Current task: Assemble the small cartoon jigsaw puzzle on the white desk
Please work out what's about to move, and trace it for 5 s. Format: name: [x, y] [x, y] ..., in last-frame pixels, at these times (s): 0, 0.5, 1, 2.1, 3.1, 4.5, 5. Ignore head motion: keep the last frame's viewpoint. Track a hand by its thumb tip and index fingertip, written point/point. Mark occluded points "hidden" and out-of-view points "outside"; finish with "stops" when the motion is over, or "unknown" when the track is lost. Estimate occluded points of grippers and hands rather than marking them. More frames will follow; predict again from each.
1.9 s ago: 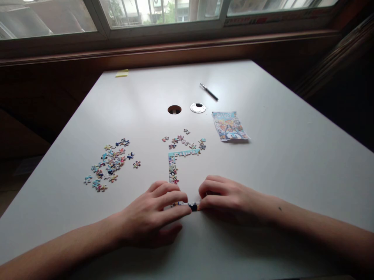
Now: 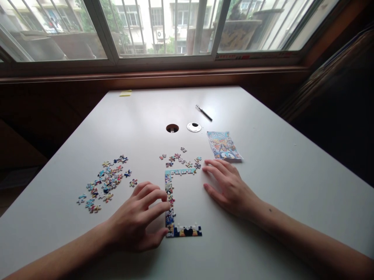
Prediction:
dark blue and pink puzzle piece: [169, 164] [169, 164] [169, 164] [170, 164] [201, 226] [200, 230] [199, 229]
left hand: [164, 225]/[172, 209] [163, 224]/[173, 212] [164, 224]/[174, 212] [164, 221]/[170, 214] [188, 246]/[201, 232] [186, 240]/[197, 236] [186, 241]/[198, 235]
right hand: [208, 184]/[202, 171] [207, 184]/[200, 167] [207, 182]/[200, 164] [170, 166]/[168, 166] [212, 228]/[201, 227] [214, 234]/[207, 241] [211, 233]/[207, 240]

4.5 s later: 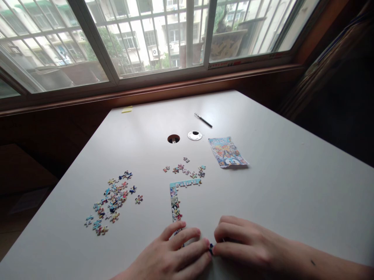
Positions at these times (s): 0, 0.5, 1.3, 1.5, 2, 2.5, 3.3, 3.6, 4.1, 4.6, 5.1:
left hand: [198, 261]/[209, 255] [198, 262]/[210, 254] [201, 263]/[210, 254] [201, 264]/[210, 256] [201, 265]/[211, 256] [200, 264]/[211, 255] [198, 265]/[209, 256] [200, 265]/[209, 256] [199, 265]/[209, 256] [202, 278]/[210, 255] [201, 275]/[210, 256]
right hand: [227, 252]/[221, 260] [225, 251]/[221, 260] [227, 250]/[225, 263] [229, 253]/[226, 262] [231, 256]/[229, 266] [228, 250]/[226, 262] [230, 253]/[226, 263] [230, 257]/[228, 265] [227, 247]/[223, 257] stops

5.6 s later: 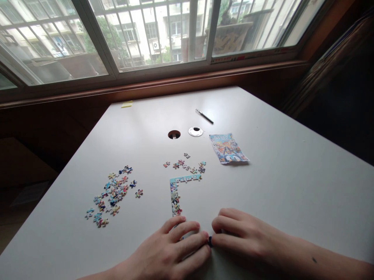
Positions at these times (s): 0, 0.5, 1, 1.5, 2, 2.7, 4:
left hand: [197, 263]/[208, 249] [197, 259]/[209, 248] [198, 259]/[208, 247] [199, 263]/[207, 249] [177, 238]/[184, 219] [179, 241]/[180, 191] [179, 243]/[180, 201]
right hand: [227, 245]/[226, 253] [228, 244]/[226, 255] [227, 244]/[224, 253] [226, 244]/[220, 250] [225, 208]/[226, 209] stops

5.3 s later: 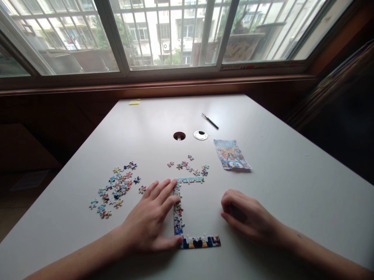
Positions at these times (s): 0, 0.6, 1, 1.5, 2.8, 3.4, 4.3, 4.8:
right hand: [227, 214]/[230, 215] [226, 214]/[229, 214] [226, 214]/[228, 215] [226, 215]/[228, 216] [219, 198]/[222, 200] [214, 169]/[207, 166] [210, 173]/[204, 173] [210, 173]/[211, 171]

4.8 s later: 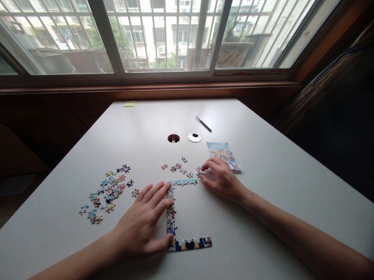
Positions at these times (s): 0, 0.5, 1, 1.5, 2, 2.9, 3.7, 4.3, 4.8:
right hand: [203, 175]/[203, 173] [203, 175]/[203, 173] [204, 175]/[205, 173] [206, 172]/[201, 172] [203, 173]/[198, 172] [209, 178]/[201, 171] stops

